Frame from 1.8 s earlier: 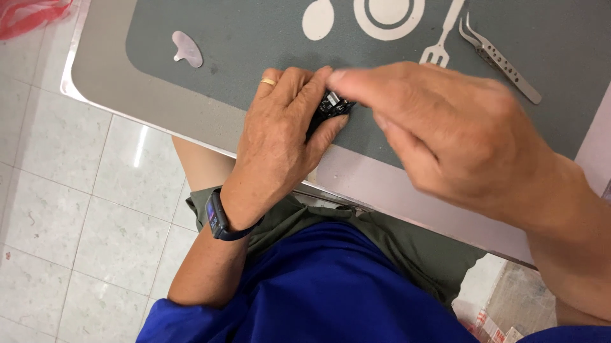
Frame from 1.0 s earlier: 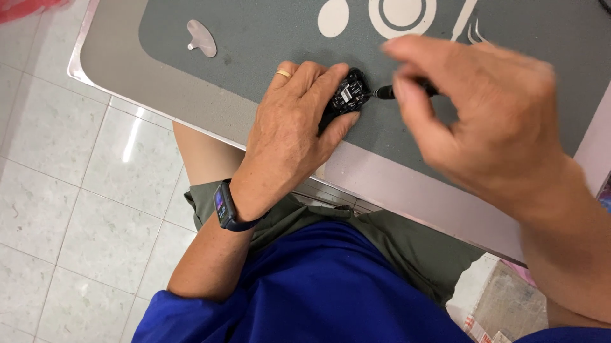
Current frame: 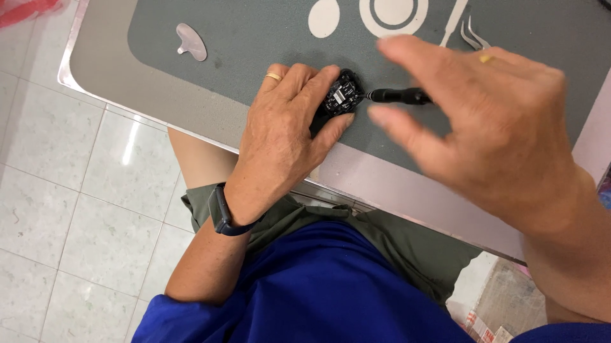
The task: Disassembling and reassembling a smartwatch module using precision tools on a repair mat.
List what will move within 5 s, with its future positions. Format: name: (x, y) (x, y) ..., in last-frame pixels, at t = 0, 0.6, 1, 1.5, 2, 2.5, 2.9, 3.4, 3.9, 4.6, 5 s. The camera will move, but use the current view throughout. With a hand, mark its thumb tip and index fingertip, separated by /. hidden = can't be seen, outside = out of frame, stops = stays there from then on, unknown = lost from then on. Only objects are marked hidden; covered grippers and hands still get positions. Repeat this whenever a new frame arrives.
black smartwatch module with exposed circuit board: (341, 95) (341, 96) (341, 96) (342, 95) (340, 79) (298, 91) (314, 97) (333, 105) stops
black precision screwdriver: (416, 96) (420, 91) (411, 95) (422, 90) (537, 23) (528, 30) (498, 46) (490, 79) (458, 102) (417, 109) (401, 109)
left hand: (351, 112)/(337, 71) (351, 112)/(337, 73) (349, 113)/(339, 73) (350, 113)/(338, 71) (324, 95)/(346, 79) (312, 110)/(285, 65) (327, 115)/(304, 72) (344, 114)/(321, 80) (346, 113)/(319, 77) stops
right hand: (390, 85)/(390, 58) (397, 79)/(394, 45) (396, 96)/(389, 43) (405, 78)/(399, 45) (512, 10)/(514, 12) (503, 10)/(504, 26) (500, 29)/(489, 37) (474, 71)/(507, 33) (437, 99)/(471, 45) (408, 103)/(416, 88) (397, 98)/(396, 87)

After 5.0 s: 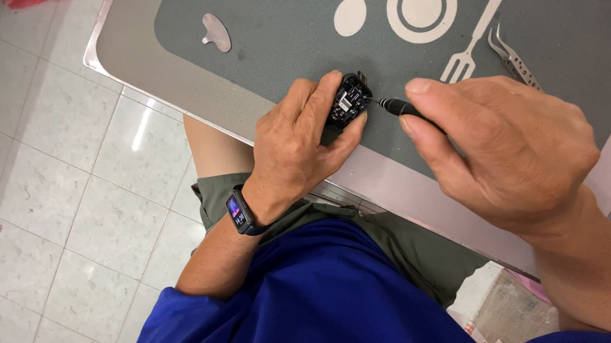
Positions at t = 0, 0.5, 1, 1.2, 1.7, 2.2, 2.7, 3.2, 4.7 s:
black precision screwdriver: (420, 112) (413, 110) (414, 113) (417, 110) (417, 107) (414, 108) (408, 109) (408, 105) (418, 105)
right hand: (418, 101)/(417, 90) (416, 102)/(417, 90) (404, 112)/(417, 91) (417, 105)/(412, 78) (401, 94)/(406, 73) (405, 99)/(406, 74) (403, 100)/(401, 75) (405, 95)/(395, 74) (397, 87)/(407, 62)

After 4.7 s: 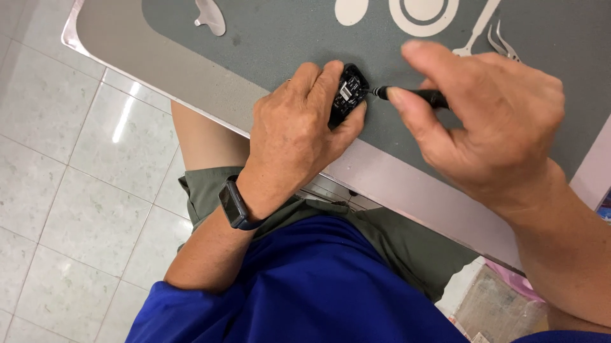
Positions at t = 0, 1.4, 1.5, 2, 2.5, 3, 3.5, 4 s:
black precision screwdriver: (420, 96) (409, 106) (421, 106) (419, 104) (421, 103) (421, 101) (420, 104) (413, 104)
right hand: (399, 78)/(411, 51) (409, 99)/(411, 76) (399, 104)/(421, 62) (416, 95)/(423, 59) (411, 107)/(427, 54) (411, 94)/(434, 45) (407, 104)/(426, 54) (418, 90)/(414, 65)

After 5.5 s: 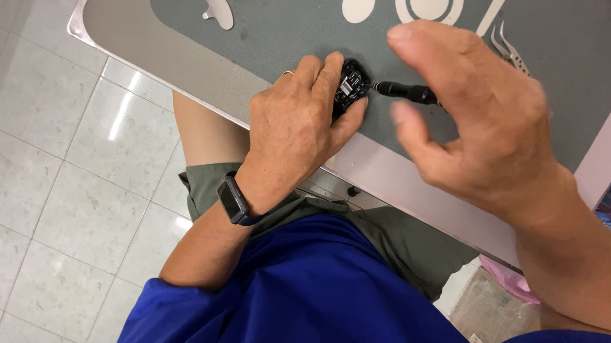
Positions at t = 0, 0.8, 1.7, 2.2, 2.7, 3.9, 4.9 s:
black precision screwdriver: (415, 93) (419, 89) (419, 88) (426, 84) (433, 82) (548, 46) (486, 110)
left hand: (361, 99)/(334, 59) (352, 112)/(338, 59) (352, 111)/(341, 56) (353, 111)/(341, 55) (354, 110)/(342, 56) (362, 105)/(334, 67) (360, 101)/(331, 76)
right hand: (396, 91)/(404, 34) (424, 87)/(406, 41) (409, 85)/(408, 29) (428, 81)/(412, 35) (413, 72)/(427, 17) (532, 38)/outside (477, 106)/(536, 61)

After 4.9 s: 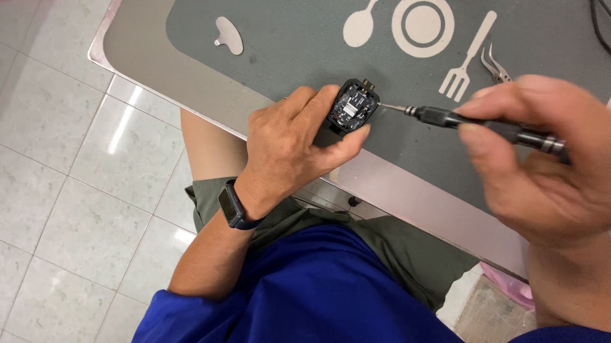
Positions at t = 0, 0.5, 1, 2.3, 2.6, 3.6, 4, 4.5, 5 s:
black smartwatch module with exposed circuit board: (352, 107) (353, 106) (350, 102) (357, 116) (357, 118) (354, 109) (354, 109) (351, 94) (355, 94)
black precision screwdriver: (479, 127) (473, 121) (497, 115) (509, 116) (510, 117) (506, 119) (506, 121) (508, 78) outside
left hand: (363, 118)/(335, 96) (363, 118)/(335, 91) (359, 113)/(333, 88) (370, 141)/(337, 93) (370, 145)/(338, 96) (365, 130)/(333, 89) (365, 131)/(333, 87) (364, 116)/(333, 79) (363, 114)/(340, 82)
right hand: (471, 123)/(521, 85) (466, 117)/(507, 91) (501, 119)/(560, 83) (522, 122)/(589, 86) (523, 122)/(592, 89) (526, 125)/(588, 92) (520, 126)/(585, 95) (517, 67)/(576, 34) outside

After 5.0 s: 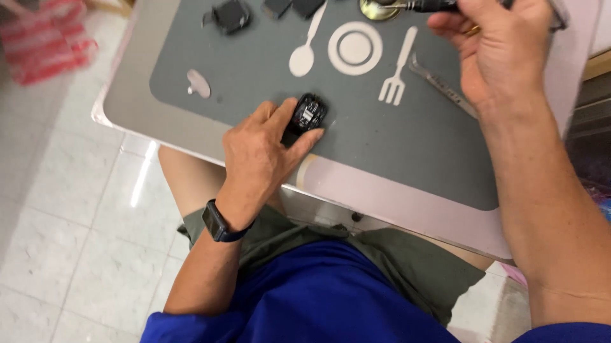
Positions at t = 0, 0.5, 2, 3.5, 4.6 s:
black smartwatch module with exposed circuit board: (307, 114) (322, 99) (359, 53) (363, 75) (370, 35)
black precision screwdriver: (449, 5) outside (457, 10) (455, 9) (457, 3)
left hand: (319, 129)/(293, 107) (323, 117)/(310, 95) (359, 77)/(349, 26) (369, 90)/(357, 51) (341, 12)/outside

